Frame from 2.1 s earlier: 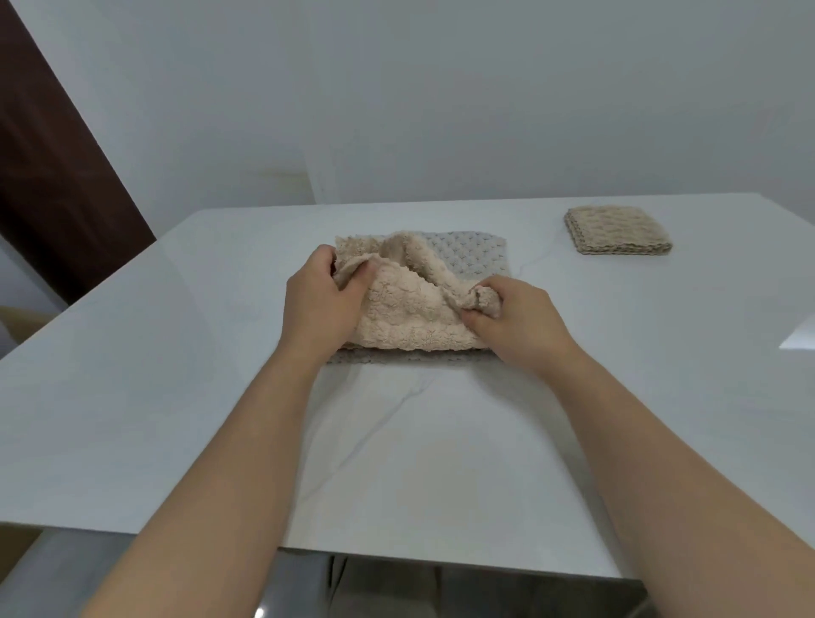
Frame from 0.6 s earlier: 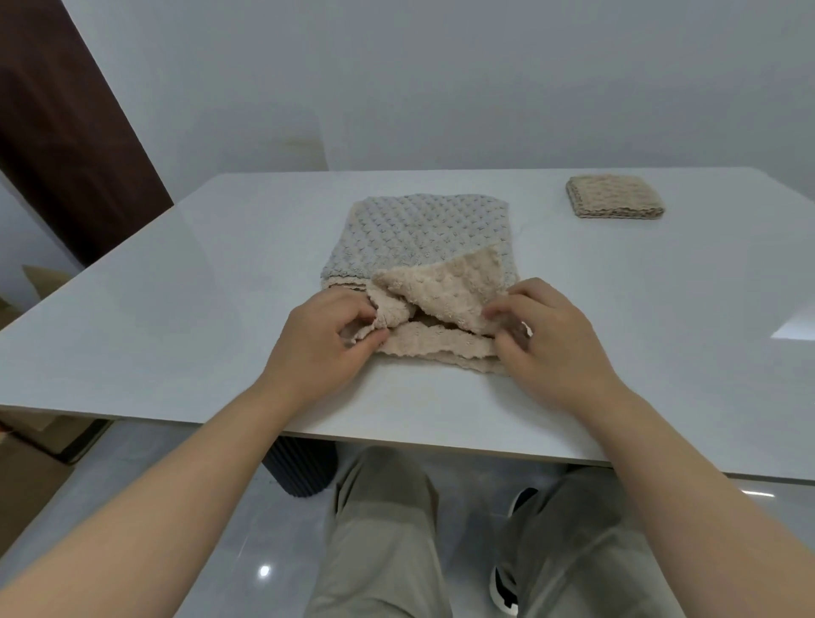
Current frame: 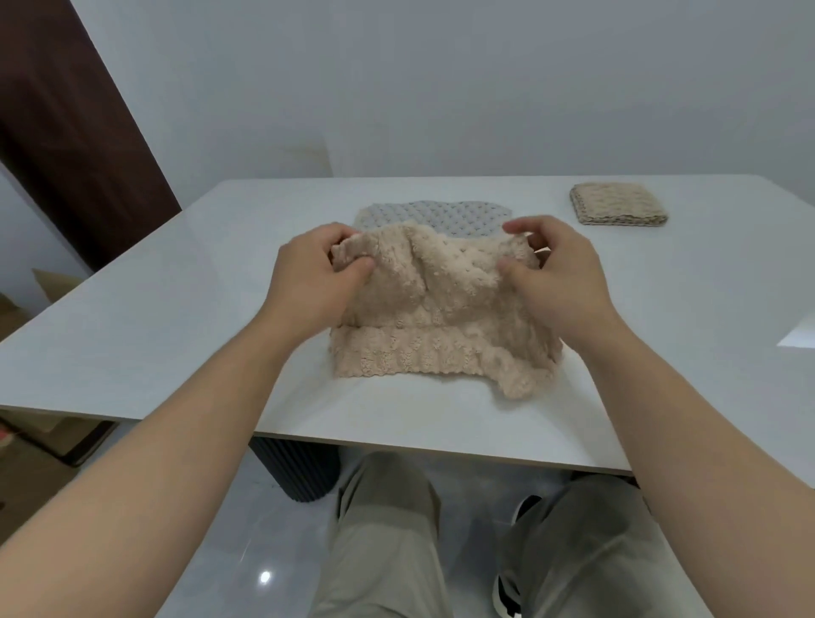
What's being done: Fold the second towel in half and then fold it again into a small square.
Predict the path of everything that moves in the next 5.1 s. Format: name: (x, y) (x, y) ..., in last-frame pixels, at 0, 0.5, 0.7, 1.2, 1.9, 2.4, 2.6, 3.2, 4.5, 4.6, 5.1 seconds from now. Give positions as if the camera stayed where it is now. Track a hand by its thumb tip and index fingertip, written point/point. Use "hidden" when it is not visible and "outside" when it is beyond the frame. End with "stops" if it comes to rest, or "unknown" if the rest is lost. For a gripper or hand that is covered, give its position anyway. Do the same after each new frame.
beige textured towel: (443, 306) (447, 293) (443, 287) (413, 328) (427, 313) (427, 354) (428, 358) stops
left hand: (370, 259)/(371, 252) (355, 192)/(358, 201) (343, 174)/(348, 181) (341, 197)/(341, 207) (349, 244)/(346, 240) (330, 373)/(340, 364) (322, 383)/(330, 374) (358, 406)/(342, 394) (335, 398)/(346, 377) (336, 399)/(342, 385) (351, 392)/(338, 399)
right hand: (503, 256)/(504, 226) (519, 233)/(523, 183) (529, 221)/(520, 166) (515, 226)/(498, 216) (525, 249)/(513, 241) (520, 356)/(515, 345) (528, 364)/(522, 354) (519, 399)/(508, 374) (556, 417)/(541, 402) (556, 415)/(544, 405) (540, 402)/(547, 415)

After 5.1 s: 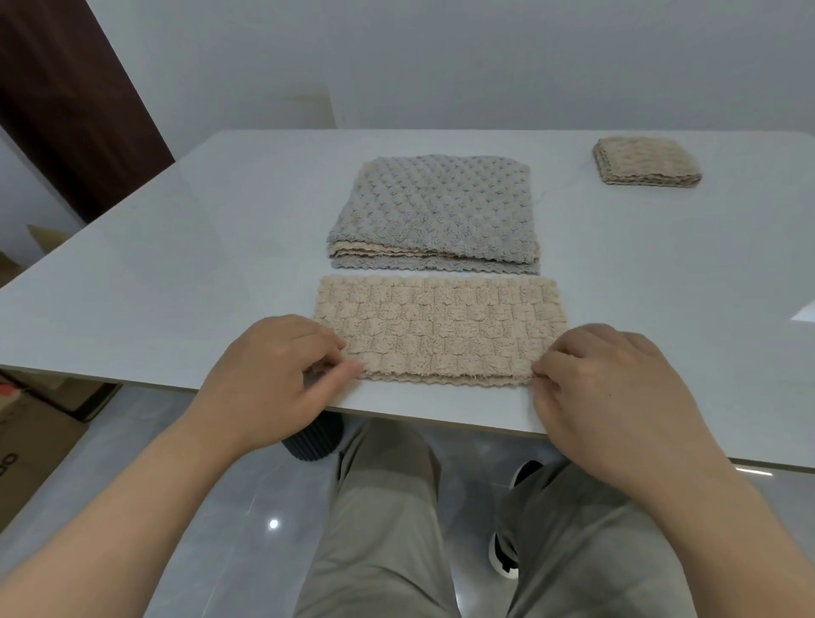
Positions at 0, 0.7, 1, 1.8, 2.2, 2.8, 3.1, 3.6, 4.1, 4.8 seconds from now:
beige textured towel: (439, 329) (440, 330) (440, 330) (440, 330) (440, 330) (440, 330) (465, 334) (483, 322) (550, 325) (469, 315)
left hand: (353, 359)/(339, 365) (432, 301)/(425, 268) (430, 304)/(425, 270) (436, 298)/(424, 260) (398, 308)/(389, 270) (431, 321)/(401, 257) (450, 369)/(438, 279) (461, 375)/(449, 282) (538, 373)/(504, 283) (484, 250)/(460, 270)
right hand: (555, 374)/(561, 388) (449, 308)/(452, 284) (449, 308)/(458, 278) (449, 303)/(459, 267) (475, 309)/(495, 276) (542, 278)/(559, 297) (551, 296)/(581, 300) (541, 254)/(556, 234) (574, 223)/(603, 213) (461, 338)/(473, 291)

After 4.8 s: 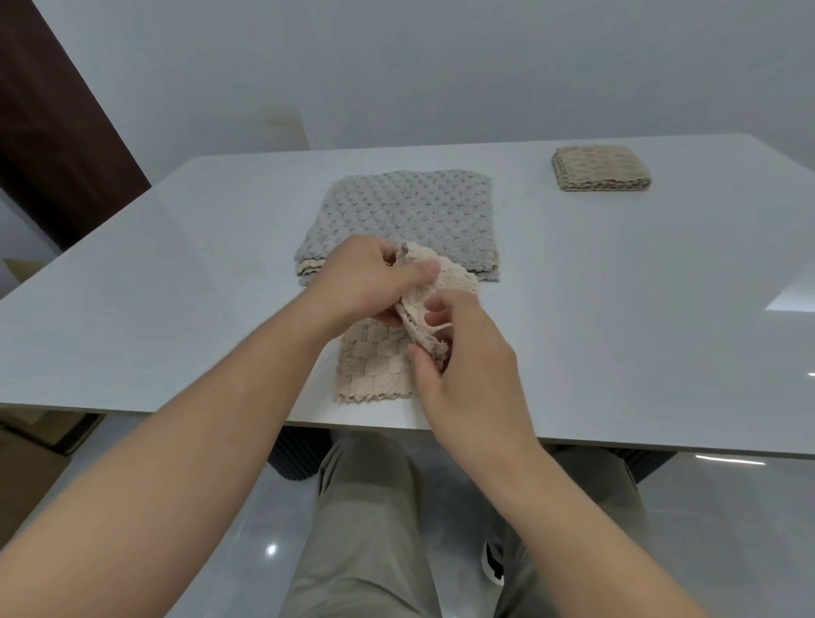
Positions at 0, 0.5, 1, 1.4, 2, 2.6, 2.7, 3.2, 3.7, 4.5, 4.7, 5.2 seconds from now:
beige textured towel: (407, 325) (401, 315) (393, 328) (393, 330) (363, 339) (364, 308) (359, 313) (363, 324) (361, 291) (393, 284) (393, 280) (416, 286)
left hand: (436, 261)/(417, 282) (383, 282)/(383, 284) (365, 281)/(365, 281) (369, 290)/(364, 287) (376, 289)/(357, 292) (342, 255)/(370, 240) (337, 269)/(378, 251) (328, 279)/(357, 254) (341, 222)/(358, 232) (352, 203)/(360, 214) (350, 198)/(359, 211) (388, 228)/(405, 245)
right hand: (415, 346)/(422, 302) (378, 364)/(363, 336) (376, 380)/(351, 364) (374, 382)/(347, 365) (386, 324)/(381, 294) (416, 272)/(432, 259) (413, 282)/(424, 278) (413, 251)/(472, 289) (425, 235)/(455, 261) (446, 259)/(460, 290) (457, 249)/(466, 238) (491, 230)/(495, 242)

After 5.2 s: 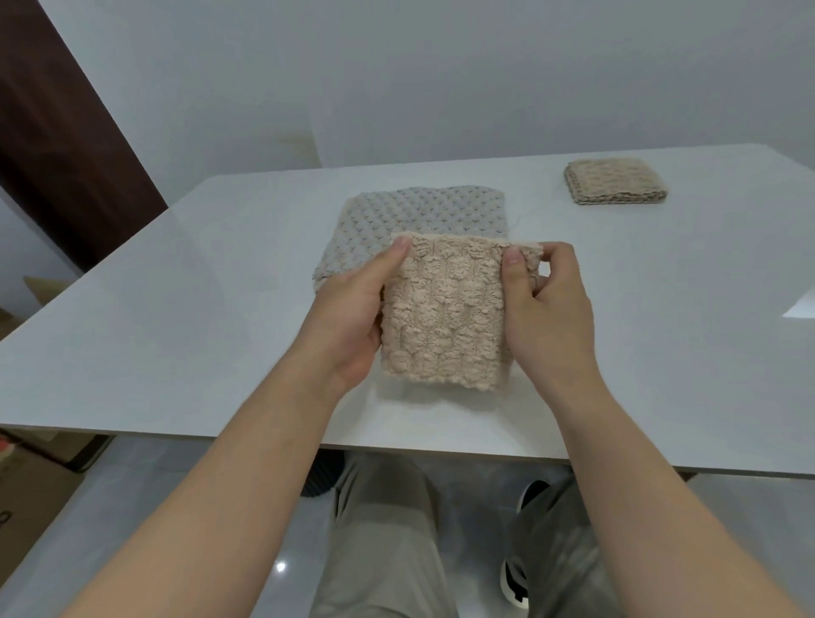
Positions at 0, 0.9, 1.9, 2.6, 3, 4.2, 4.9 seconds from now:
beige textured towel: (450, 310) (465, 310) (473, 344) (474, 341) (446, 296) (296, 177) (306, 183)
left hand: (412, 248)/(428, 264) (418, 263)/(414, 287) (414, 268)/(407, 311) (426, 290)/(422, 301) (403, 247)/(382, 229) (272, 184)/(285, 167) (280, 191)/(294, 176)
right hand: (516, 248)/(519, 260) (523, 269)/(522, 300) (534, 266)/(524, 292) (532, 271)/(526, 299) (502, 228)/(499, 257) (315, 187)/(318, 175) (325, 187)/(330, 186)

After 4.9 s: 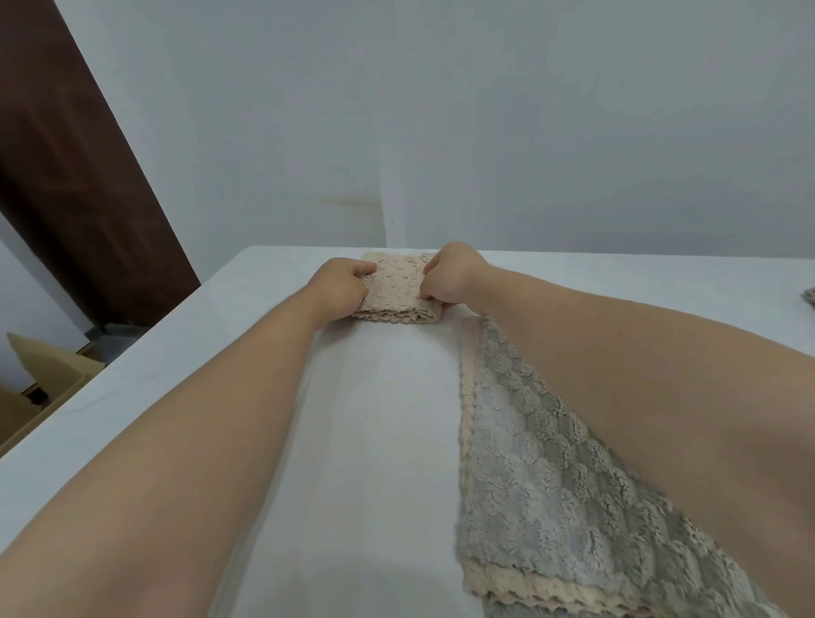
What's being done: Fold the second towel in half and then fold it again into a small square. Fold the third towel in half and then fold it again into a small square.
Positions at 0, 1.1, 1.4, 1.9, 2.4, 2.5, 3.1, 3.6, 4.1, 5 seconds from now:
gray textured towel: (560, 491) (560, 491) (560, 491) (560, 491) (560, 491) (560, 491) (627, 431) (635, 437) (608, 443) (649, 471)
left hand: (353, 291)/(372, 268) (398, 278)/(392, 257) (396, 268)/(384, 248) (491, 306)/(495, 290) (581, 423)/(559, 400) (553, 421)/(529, 400) (528, 435)/(499, 406) (527, 430)/(521, 395) (504, 438)/(496, 397) (599, 440)/(545, 420)
right hand: (425, 294)/(427, 288) (417, 287)/(432, 259) (419, 275)/(436, 251) (565, 290)/(544, 276) outside outside outside/(814, 424) outside outside outside

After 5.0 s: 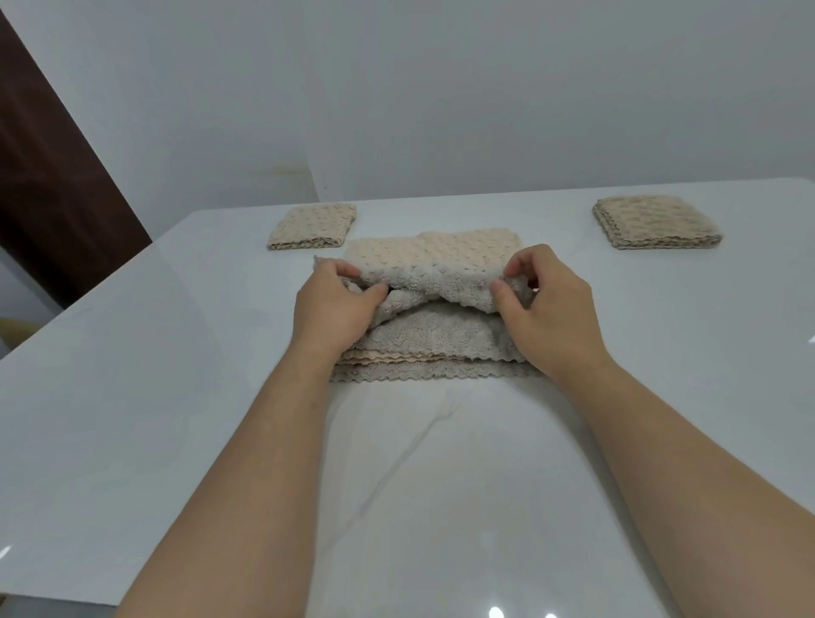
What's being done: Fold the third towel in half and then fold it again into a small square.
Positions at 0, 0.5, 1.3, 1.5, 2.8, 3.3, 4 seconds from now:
gray textured towel: (436, 306) (438, 303) (433, 298) (435, 294) (443, 363) (443, 368) (447, 350)
left hand: (386, 277)/(360, 273) (352, 283)/(374, 250) (393, 276)/(377, 235) (386, 268)/(380, 233) (337, 295)/(352, 248) (362, 277)/(349, 251) (359, 252)/(360, 251)
right hand: (500, 281)/(509, 273) (526, 286)/(500, 263) (529, 268)/(517, 245) (535, 253)/(524, 233) (551, 288)/(524, 256) (529, 290)/(516, 285) (550, 247)/(546, 243)

